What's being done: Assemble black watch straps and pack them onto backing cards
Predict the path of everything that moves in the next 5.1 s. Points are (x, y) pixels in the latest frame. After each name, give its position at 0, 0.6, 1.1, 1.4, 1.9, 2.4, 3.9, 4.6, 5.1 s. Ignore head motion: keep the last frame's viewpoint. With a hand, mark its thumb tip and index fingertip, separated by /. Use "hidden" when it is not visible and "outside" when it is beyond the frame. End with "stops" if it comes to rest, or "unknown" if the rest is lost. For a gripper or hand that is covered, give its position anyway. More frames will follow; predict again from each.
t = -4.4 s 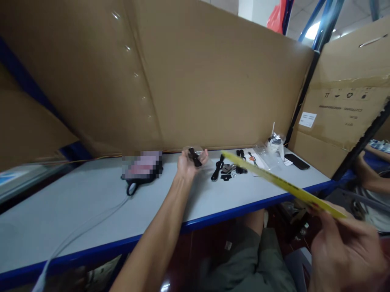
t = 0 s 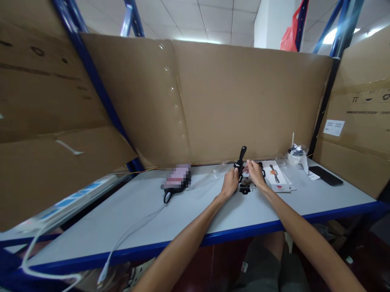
right hand: (244, 158)/(244, 167) (237, 165)/(238, 169) (238, 169)/(237, 170) (239, 170)/(232, 168) (241, 170)/(234, 169) (243, 169)/(235, 168) (240, 169)/(237, 168) (239, 166)/(240, 168) (238, 170)/(241, 168)

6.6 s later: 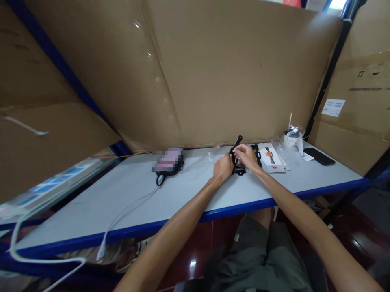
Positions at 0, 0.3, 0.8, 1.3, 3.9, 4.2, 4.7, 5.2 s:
black watch strap: (234, 151) (236, 150) (236, 151) (236, 152) (233, 153) (234, 151) (226, 147) (235, 150)
left hand: (231, 156)/(231, 158) (233, 157)/(231, 159) (233, 157)/(232, 159) (233, 156)/(234, 159) (233, 151)/(230, 159) (233, 151)/(232, 159) (227, 149)/(227, 155) (231, 151)/(231, 160)
right hand: (235, 150)/(234, 151) (235, 154)/(236, 150) (235, 152)/(236, 151) (237, 154)/(233, 154) (247, 157)/(244, 158) (239, 150)/(238, 153) (245, 147)/(244, 149) (248, 139)/(250, 143)

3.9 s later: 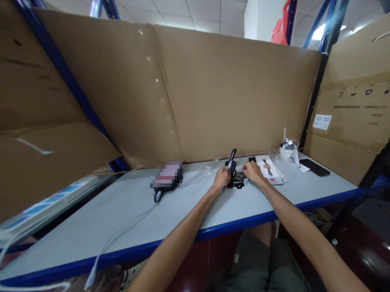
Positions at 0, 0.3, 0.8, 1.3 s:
black watch strap: (231, 166) (232, 164) (225, 160) (233, 163)
right hand: (245, 169)/(242, 171) (237, 163)/(236, 166) (243, 160)/(242, 162) (246, 153)/(247, 156)

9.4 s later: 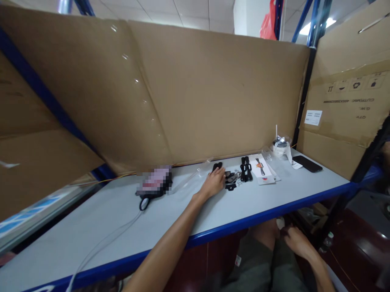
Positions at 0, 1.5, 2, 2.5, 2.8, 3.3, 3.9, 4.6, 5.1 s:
black watch strap: (219, 170) (215, 169) (207, 161) (208, 159) (210, 160) (210, 161) (213, 161) stops
small gray watch body: (228, 174) (228, 174) (228, 174) (228, 174) (228, 174) (225, 173) (220, 161) (215, 163) (214, 163)
left hand: (224, 176)/(227, 170) (217, 176)/(215, 181) (207, 162)/(208, 166) (212, 164)/(213, 164) (213, 166)/(214, 166) (212, 164)/(214, 166) (214, 165)/(215, 168) stops
right hand: (283, 235)/(282, 239) (247, 219)/(264, 231) (232, 175)/(237, 181) (226, 178)/(228, 173) (227, 178)/(228, 175) (225, 174)/(228, 173) (221, 159)/(225, 162) (217, 163)/(221, 166) (217, 163)/(221, 165)

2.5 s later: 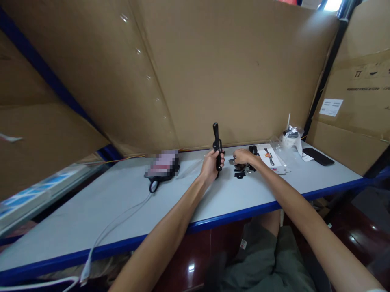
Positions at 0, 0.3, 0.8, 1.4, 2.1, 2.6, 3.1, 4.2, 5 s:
black watch strap: (218, 146) (219, 147) (220, 148) (222, 149) (225, 149) (225, 149) (226, 150) (227, 154) (232, 161)
small gray watch body: (232, 161) (232, 161) (232, 161) (229, 149) (224, 150) (223, 150) (224, 152) (225, 154) (232, 161)
left hand: (221, 152)/(222, 152) (223, 153)/(223, 154) (221, 152)/(223, 154) (223, 152)/(224, 156) (226, 150)/(226, 158) (226, 151)/(226, 157) (227, 151)/(225, 158) (228, 155)/(226, 160) (231, 158)/(231, 163)
right hand: (234, 167)/(235, 162) (235, 166)/(236, 164) (232, 163)/(235, 162) (231, 147)/(234, 151) (226, 151)/(230, 154) (226, 150)/(230, 153) (227, 151)/(231, 154) (238, 148)/(239, 149) (231, 157)/(234, 156)

